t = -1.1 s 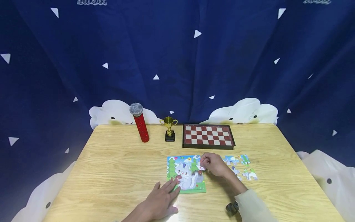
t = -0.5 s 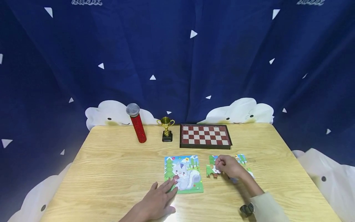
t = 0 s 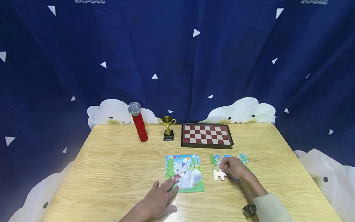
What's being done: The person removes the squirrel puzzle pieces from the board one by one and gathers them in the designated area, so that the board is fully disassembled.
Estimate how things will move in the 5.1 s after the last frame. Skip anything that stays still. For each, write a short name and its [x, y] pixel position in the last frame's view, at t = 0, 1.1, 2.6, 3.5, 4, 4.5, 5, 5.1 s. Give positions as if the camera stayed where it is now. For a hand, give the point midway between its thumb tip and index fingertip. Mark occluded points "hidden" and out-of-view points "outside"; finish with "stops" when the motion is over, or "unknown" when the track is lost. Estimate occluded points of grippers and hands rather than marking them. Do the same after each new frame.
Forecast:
corner puzzle piece with squirrel tail and grass: [196, 183] [196, 183] [195, 181] [219, 177] [241, 182] [255, 189] stops
right hand: [224, 169] [204, 172] [197, 174] [221, 168] [242, 172] [253, 180] stops

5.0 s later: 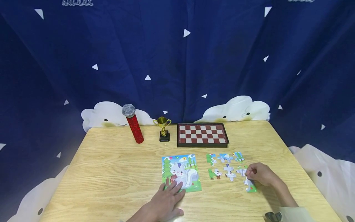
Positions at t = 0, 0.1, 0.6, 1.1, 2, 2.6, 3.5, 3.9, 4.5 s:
puzzle piece with white squirrel body: [184, 184] [184, 184] [184, 184] [184, 184] [184, 184] [182, 183] [198, 181] [214, 181] [233, 188]
left hand: [186, 201] [186, 201] [186, 200] [180, 199] [176, 200] stops
right hand: [250, 176] [248, 175] [223, 171] [197, 174] [186, 181] [187, 180] [203, 174] [219, 175] [235, 182]

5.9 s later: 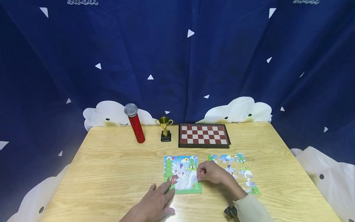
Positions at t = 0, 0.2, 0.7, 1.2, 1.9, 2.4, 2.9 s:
corner puzzle piece with tree trunk and acorn: [171, 181] [171, 181] [171, 181] [171, 183] [172, 180] [191, 179] [211, 181]
right hand: [200, 178] [193, 178] [177, 176] [174, 178] [176, 173] [193, 171] [213, 173]

